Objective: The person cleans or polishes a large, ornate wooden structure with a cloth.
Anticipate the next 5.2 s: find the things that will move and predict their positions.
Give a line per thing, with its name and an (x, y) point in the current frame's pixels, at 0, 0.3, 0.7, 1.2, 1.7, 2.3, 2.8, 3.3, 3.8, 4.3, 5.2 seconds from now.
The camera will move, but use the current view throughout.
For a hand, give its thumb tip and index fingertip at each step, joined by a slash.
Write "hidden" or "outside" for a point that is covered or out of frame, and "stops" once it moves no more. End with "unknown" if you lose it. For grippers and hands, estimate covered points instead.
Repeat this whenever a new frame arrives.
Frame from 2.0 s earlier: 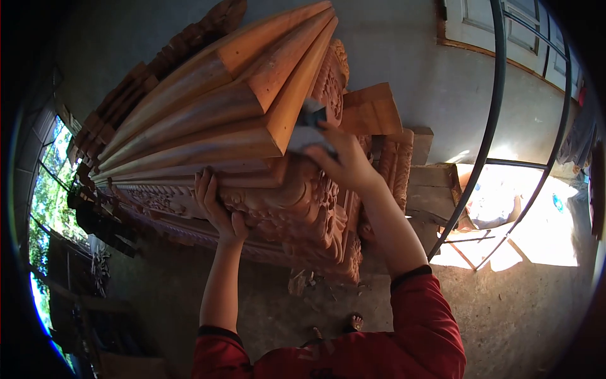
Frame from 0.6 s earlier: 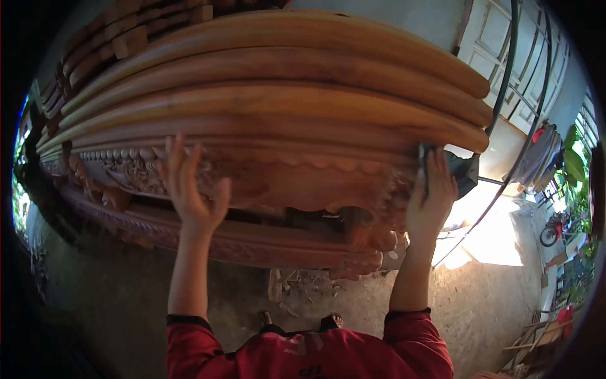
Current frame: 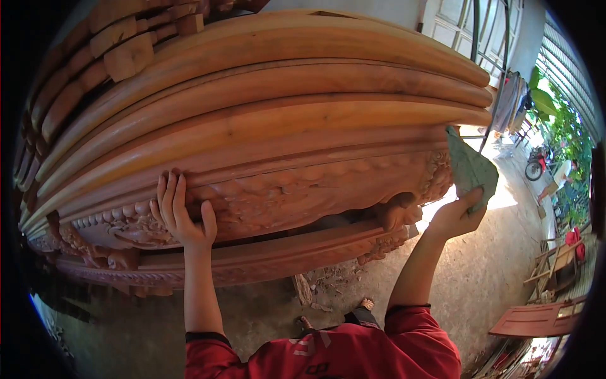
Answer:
blue sanding cloth: (471, 171) (393, 147) (516, 178) (496, 115) (500, 124) (441, 103) (464, 73) (422, 55) (355, 36) (264, 118) (183, 315)
left hand: (203, 200)/(179, 176) (200, 199)/(179, 177) (201, 199)/(179, 177) (203, 201)/(177, 179) (203, 201)/(177, 179) (206, 208)/(178, 179) (211, 205)/(180, 178) (208, 199)/(176, 180) (207, 203)/(178, 185) (208, 202)/(177, 184) (191, 323)/(199, 316)
right hand: (474, 185)/(473, 180) (374, 173)/(380, 146) (499, 178)/(497, 170) (462, 116)/(466, 95) (476, 119)/(481, 104) (442, 130)/(444, 108) (449, 99)/(446, 79) (425, 82)/(426, 55) (340, 85)/(328, 57) (281, 166)/(258, 141) (403, 229)/(396, 216)

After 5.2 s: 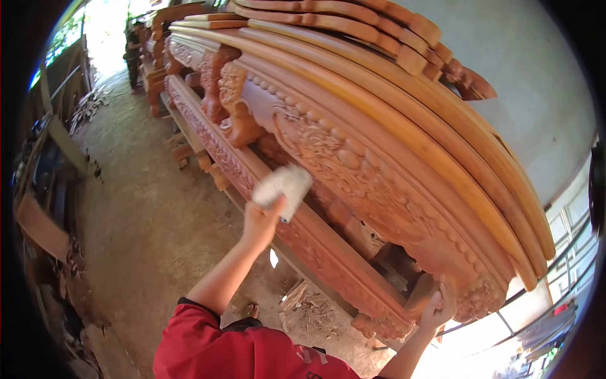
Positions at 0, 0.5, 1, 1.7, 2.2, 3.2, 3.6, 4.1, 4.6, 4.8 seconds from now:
blue sanding cloth: (283, 189) (257, 103) (283, 131) (260, 111) (275, 113) (308, 142) (280, 121) (322, 121) (297, 109) (257, 94)
left hand: (283, 198)/(289, 202) (264, 114)/(260, 97) (285, 143)/(287, 125) (273, 126)/(271, 109) (292, 130)/(288, 110) (310, 155)/(316, 140) (285, 133)/(286, 114) (311, 129)/(329, 113) (285, 119)/(302, 103) (266, 110)/(268, 93)
right hand: (439, 291)/(443, 281) (461, 231)/(478, 227) (440, 205)/(469, 210) (459, 228)/(479, 229) (462, 229)/(479, 226) (463, 237)/(475, 233) (463, 236)/(472, 231) stops

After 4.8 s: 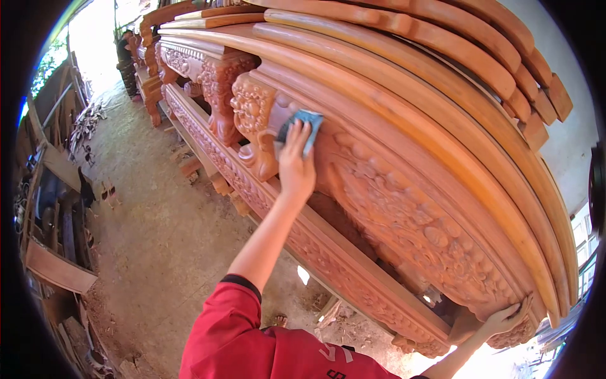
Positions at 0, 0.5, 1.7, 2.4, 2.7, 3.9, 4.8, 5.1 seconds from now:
blue sanding cloth: (300, 131) (292, 173) (244, 118) (253, 116) (241, 104) (247, 102) (250, 130) (251, 143)
left hand: (315, 155)/(318, 130) (305, 189)/(299, 169) (257, 129)/(249, 112) (258, 126)/(256, 110) (251, 117)/(247, 102) (249, 114)/(249, 99) (252, 140)/(250, 127) (258, 152)/(257, 139)
right hand: (521, 303)/(530, 295) (522, 306)/(528, 299) (454, 238)/(481, 234) (468, 252)/(489, 246) unknown

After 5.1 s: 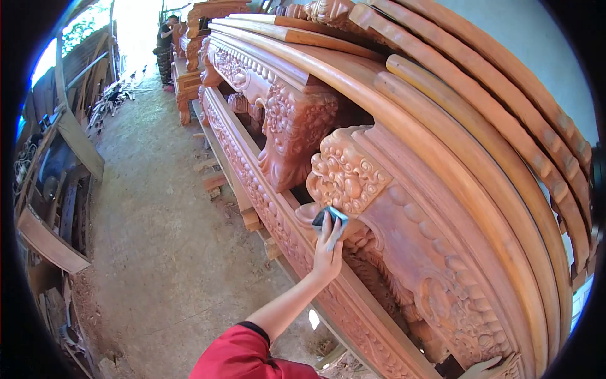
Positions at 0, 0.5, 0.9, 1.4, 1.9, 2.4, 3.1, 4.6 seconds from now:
blue sanding cloth: (330, 220) (321, 257) (309, 219) (308, 237) (330, 315) (401, 354) (412, 354) outside
left hand: (338, 235)/(337, 215) (324, 268)/(326, 251) (316, 232)/(316, 215) (312, 250)/(312, 235) (325, 322)/(319, 321) (360, 345)/(363, 337) (366, 309)/(367, 287) (373, 287)/(357, 280)
right hand: (503, 353)/(518, 350) (504, 353)/(518, 350) (503, 357)/(516, 353) (499, 359)/(513, 357) (384, 361)/(405, 343) (397, 364)/(397, 364) (399, 356)/(409, 347) outside

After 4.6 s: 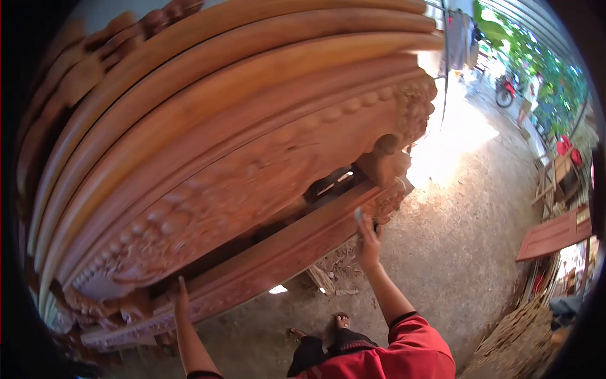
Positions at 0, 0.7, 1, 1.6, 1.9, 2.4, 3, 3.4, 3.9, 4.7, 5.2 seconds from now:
blue sanding cloth: (365, 222) (374, 208) (333, 231) (363, 214) (336, 231) (352, 230) (362, 215) (322, 259) (291, 272) (318, 252) (289, 268)
left hand: (183, 278)/(182, 286) (169, 281)/(164, 284) (173, 281)/(167, 283) (175, 280)/(169, 280) (176, 279)/(170, 280) (173, 281)/(167, 282) (166, 286)/(161, 287) (173, 282)/(167, 284) (175, 279)/(171, 279) (175, 281)/(177, 282) (176, 280)/(178, 281)
right hand: (354, 239)/(352, 222) (356, 222)/(363, 209) (328, 241)/(329, 226) (349, 225)/(355, 214) (324, 244)/(322, 232) (338, 238)/(347, 226) (348, 226)/(358, 215) (320, 269)/(327, 256) (287, 279)/(295, 266) (306, 258)/(317, 249) (285, 269)/(295, 257)

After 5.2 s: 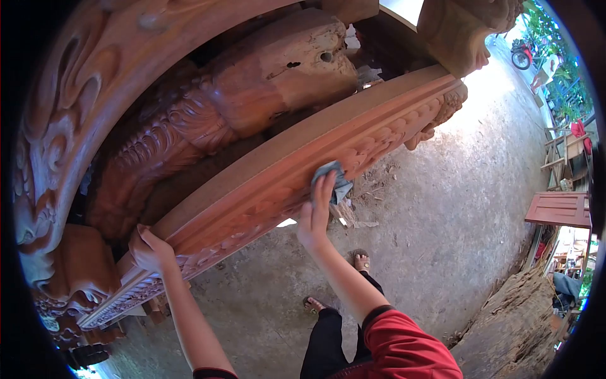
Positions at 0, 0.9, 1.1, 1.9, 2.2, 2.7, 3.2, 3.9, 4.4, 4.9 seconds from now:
blue sanding cloth: (330, 183) (354, 151) (352, 148) (357, 161) (312, 201) (316, 205) (267, 277) (173, 321) (266, 213) (262, 204)
left hand: (139, 226)/(145, 227) (135, 224)/(144, 227) (135, 224)/(145, 228) (141, 222)/(143, 224) (142, 221)/(142, 223) (143, 221)/(146, 226) (164, 254)/(142, 249) (179, 316)/(178, 310) (268, 226)/(258, 205) (269, 212)/(249, 201)
right hand: (325, 186)/(341, 164) (338, 168)/(343, 144) (330, 173)/(325, 150) (316, 189)/(323, 166) (292, 214)/(293, 194) (291, 223)/(308, 202) (272, 284)/(276, 281) (275, 180)/(277, 142) (289, 126)/(287, 104) (293, 129)/(297, 119)

